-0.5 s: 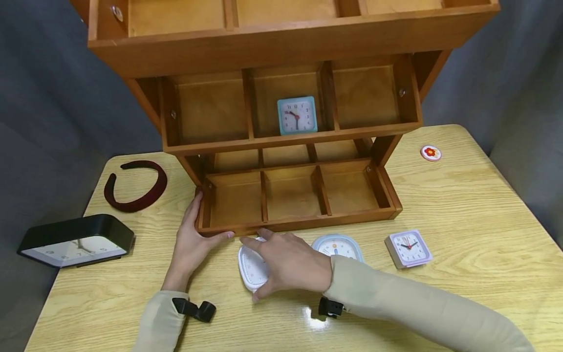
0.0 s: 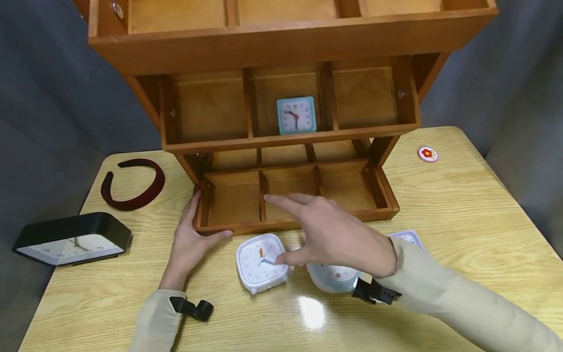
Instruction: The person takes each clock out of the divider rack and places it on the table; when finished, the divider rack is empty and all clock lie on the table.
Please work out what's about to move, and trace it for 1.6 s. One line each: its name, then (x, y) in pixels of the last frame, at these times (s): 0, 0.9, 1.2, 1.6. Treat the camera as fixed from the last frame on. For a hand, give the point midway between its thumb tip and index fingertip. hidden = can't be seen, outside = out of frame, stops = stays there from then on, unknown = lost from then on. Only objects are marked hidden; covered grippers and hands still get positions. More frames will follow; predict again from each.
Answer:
right hand: (273, 227) (296, 180) (301, 144) (291, 118)

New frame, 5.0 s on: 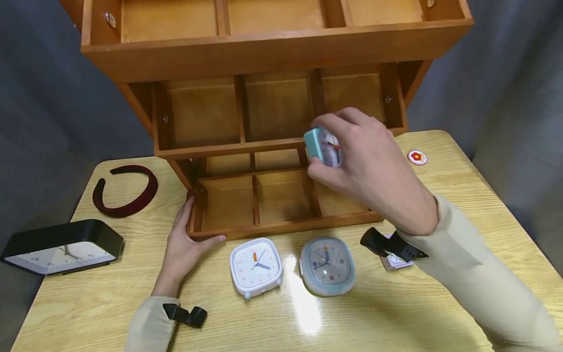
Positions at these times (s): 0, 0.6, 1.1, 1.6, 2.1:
small teal square alarm clock: (324, 148) (369, 200) (418, 225) (441, 236) (433, 237)
right hand: (316, 148) (355, 194) (401, 218) (423, 228) (415, 230)

